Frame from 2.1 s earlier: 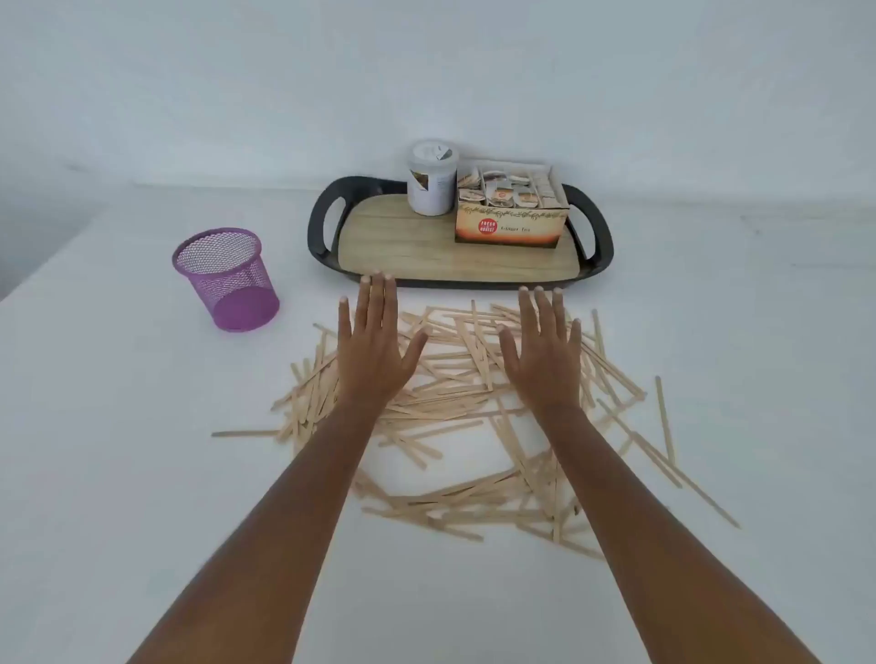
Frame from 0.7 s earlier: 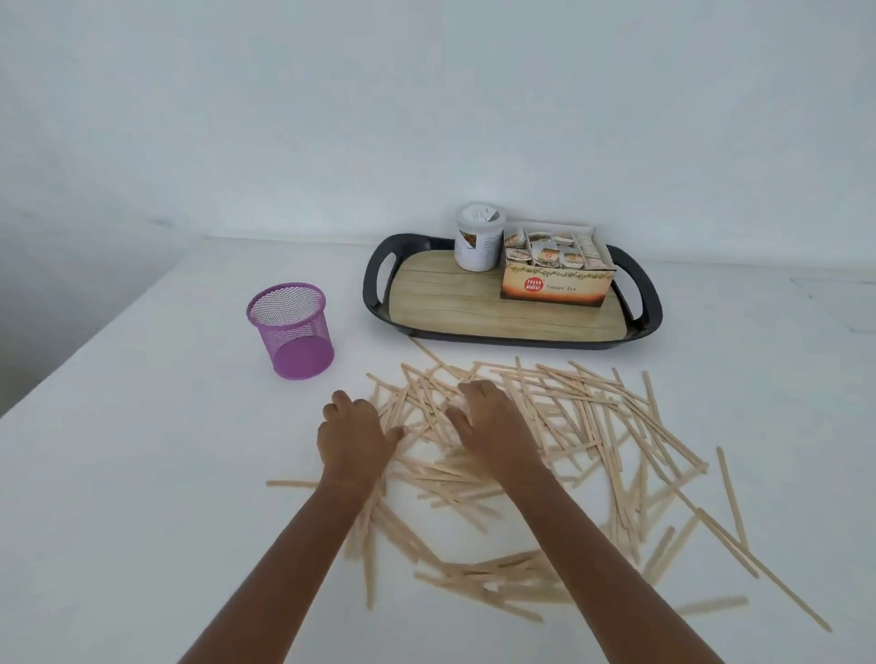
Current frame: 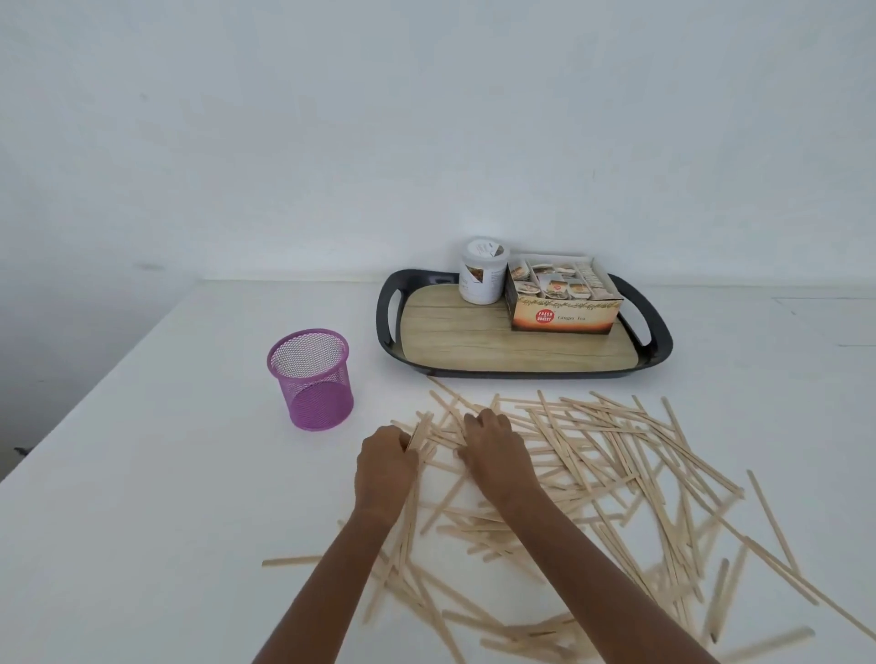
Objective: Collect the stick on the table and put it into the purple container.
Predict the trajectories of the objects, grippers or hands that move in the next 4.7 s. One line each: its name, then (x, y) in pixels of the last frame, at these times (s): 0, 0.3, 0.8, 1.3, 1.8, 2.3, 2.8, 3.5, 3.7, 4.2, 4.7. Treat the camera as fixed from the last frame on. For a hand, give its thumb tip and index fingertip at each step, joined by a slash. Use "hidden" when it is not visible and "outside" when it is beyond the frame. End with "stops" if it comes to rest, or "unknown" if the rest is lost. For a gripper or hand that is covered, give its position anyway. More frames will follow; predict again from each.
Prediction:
bunch of wooden sticks: (415, 440) (408, 417) (372, 363) (288, 301) (307, 374) stops
bunch of wooden sticks: (458, 427) (455, 430) (447, 379) (342, 263) (314, 365) stops
bunch of wooden sticks: hidden hidden hidden hidden hidden hidden hidden hidden hidden (441, 445) (439, 427)
left hand: (406, 448)/(411, 447) (404, 426)/(413, 420) (373, 350)/(381, 339) (291, 298)/(299, 284) (298, 336)/(289, 307) (403, 412)/(431, 380) (451, 408)/(460, 381) (427, 458)/(412, 440) (416, 448)/(419, 442) (426, 446)/(435, 435) (429, 423)/(441, 425)
right hand: (458, 442)/(466, 418) (479, 437)/(467, 435) (464, 390)/(459, 401) (340, 284)/(329, 277) (320, 329)/(327, 313) (474, 386)/(474, 379) (478, 420)/(488, 403) (469, 469)/(493, 438) (477, 463)/(493, 434) (485, 473)/(494, 442) (519, 444)/(499, 440)

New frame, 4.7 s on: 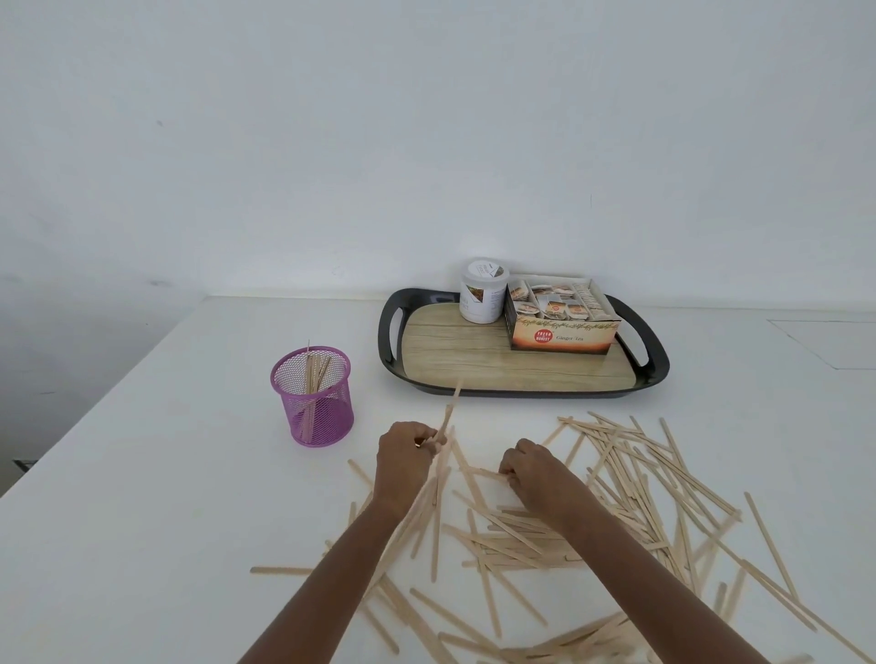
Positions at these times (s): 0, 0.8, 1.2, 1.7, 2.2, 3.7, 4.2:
bunch of wooden sticks: (438, 445) (414, 377) (346, 321) (304, 307) (299, 358) (311, 397) (311, 397)
bunch of wooden sticks: (504, 475) (513, 400) (476, 340) (349, 290) (328, 359) (319, 384) (319, 384)
left hand: (428, 441)/(440, 442) (422, 368)/(428, 357) (351, 304)/(359, 295) (300, 306)/(309, 295) (300, 357)/(299, 342) (445, 496)/(422, 479) (458, 504)/(421, 477)
right hand: (517, 463)/(498, 458) (512, 382)/(495, 379) (483, 322)/(474, 309) (355, 286)/(347, 278) (336, 342)/(333, 335) (477, 465)/(476, 450) (468, 542)/(475, 459)

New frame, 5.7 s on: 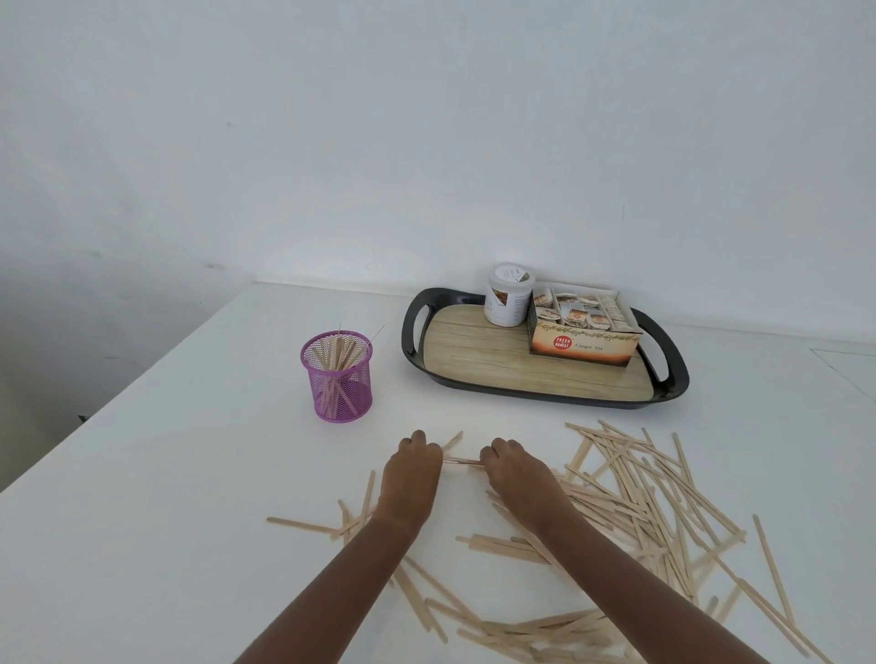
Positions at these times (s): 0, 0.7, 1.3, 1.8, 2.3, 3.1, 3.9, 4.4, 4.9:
bunch of wooden sticks: (445, 460) (418, 358) (324, 291) (336, 363) (336, 363) hidden hidden hidden hidden
bunch of wooden sticks: (476, 463) (467, 387) (403, 268) (353, 353) (353, 353) hidden hidden hidden hidden
bunch of wooden sticks: hidden hidden hidden hidden hidden (367, 513) (414, 472) (405, 467) (409, 474)
bunch of wooden sticks: hidden hidden hidden hidden hidden (395, 504) (438, 478) (436, 474) (445, 480)
left hand: (418, 462)/(431, 450) (401, 371)/(410, 369) (322, 300)/(335, 286) (329, 340)/(330, 315) (378, 432)/(392, 401) (367, 537)/(374, 472) (411, 478)/(432, 439) (395, 475)/(400, 439) (396, 456)/(401, 452)
right hand: (508, 463)/(483, 452) (476, 390)/(466, 391) (390, 280)/(385, 269) (358, 331)/(376, 307) (413, 415)/(414, 403) (400, 556)/(412, 466) (434, 489)/(435, 443) (426, 501)/(451, 466) (470, 475)/(460, 468)

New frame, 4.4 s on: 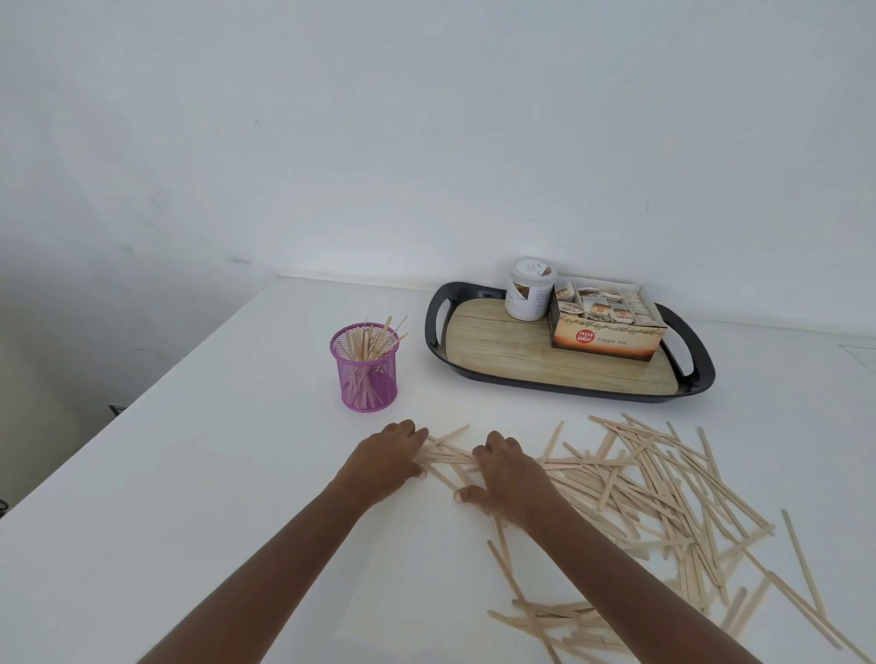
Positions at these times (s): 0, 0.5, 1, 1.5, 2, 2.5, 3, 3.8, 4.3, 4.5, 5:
bunch of wooden sticks: (431, 456) (435, 463) (435, 451) (404, 353) (350, 298) (361, 347) hidden hidden hidden hidden hidden
bunch of wooden sticks: (464, 463) (472, 469) (481, 461) (463, 380) (437, 269) (378, 282) (364, 326) (367, 346) (367, 346) hidden hidden
left hand: (422, 463)/(425, 429) (423, 445)/(427, 441) (415, 436)/(431, 435) (386, 377)/(397, 377) (357, 312)/(363, 301) (344, 309)/(355, 299) (349, 308)/(362, 295) (357, 338)/(369, 309) (415, 445)/(420, 444) (425, 447)/(428, 447) (526, 480)/(532, 474)
right hand: (454, 489)/(477, 456) (496, 464)/(485, 458) (493, 456)/(487, 462) (494, 402)/(481, 407) (428, 299)/(421, 293) (375, 306)/(370, 295) (369, 317)/(362, 308) (375, 309)/(386, 294) (497, 404)/(491, 403) (556, 432)/(548, 422) (572, 498)/(599, 463)

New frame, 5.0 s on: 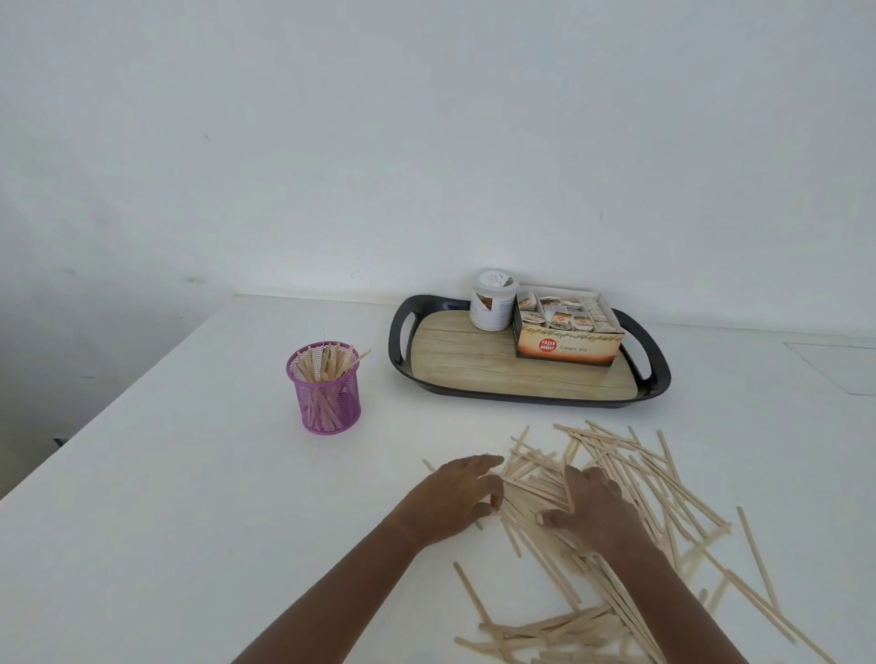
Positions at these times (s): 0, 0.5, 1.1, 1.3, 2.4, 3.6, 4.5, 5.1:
bunch of wooden sticks: hidden (509, 492) (499, 477) (483, 455) (303, 319) (326, 368) hidden hidden
bunch of wooden sticks: (550, 486) (540, 486) (528, 478) (518, 457) (344, 264) (333, 363) (333, 363) hidden
left hand: (491, 496)/(498, 488) (505, 503)/(522, 466) (477, 528)/(484, 510) (468, 451)/(478, 440) (300, 320)/(311, 311) (291, 299)/(297, 278) (512, 458)/(506, 429) (544, 542)/(538, 454)
right hand: (538, 511)/(564, 472) (545, 489)/(544, 475) (543, 472)/(525, 471) (535, 447)/(519, 454) (347, 276)/(341, 273) (362, 344)/(357, 324) (591, 441)/(588, 426) (580, 466)/(602, 435)

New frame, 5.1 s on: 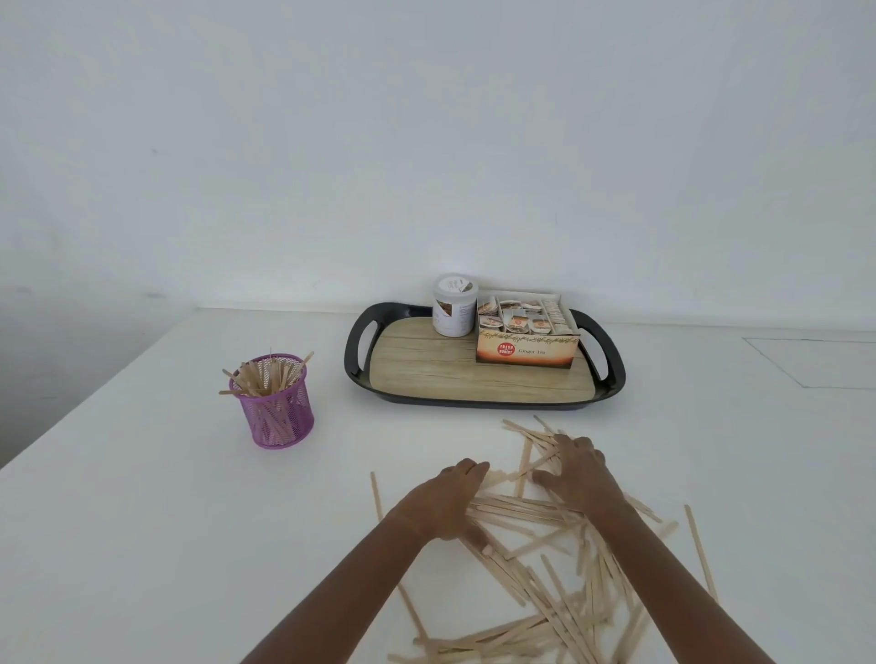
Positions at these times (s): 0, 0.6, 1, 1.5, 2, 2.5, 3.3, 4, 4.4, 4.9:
bunch of wooden sticks: (500, 509) (489, 512) (483, 512) (462, 493) (438, 425) (398, 358) (253, 256) (241, 301) (236, 305) (245, 307)
bunch of wooden sticks: (550, 450) (529, 461) (529, 462) (526, 447) (502, 380) (489, 351) (322, 281) (278, 315) (273, 343) (275, 360)
left hand: (491, 550)/(490, 460) (475, 528)/(486, 489) (458, 496)/(474, 495) (428, 471)/(459, 463) (410, 423)/(425, 411) (385, 390)/(397, 387) (270, 288)/(275, 273) (245, 325)/(254, 315) (241, 333)/(252, 320) (248, 332)/(256, 321)
right hand: (532, 471)/(556, 438) (533, 474)/(548, 460) (558, 471)/(541, 464) (561, 457)/(542, 459) (528, 406)/(512, 407) (488, 372)/(471, 365) (319, 304)/(305, 293) (276, 333)/(269, 329) (273, 357)/(266, 347) (284, 340)/(275, 345)

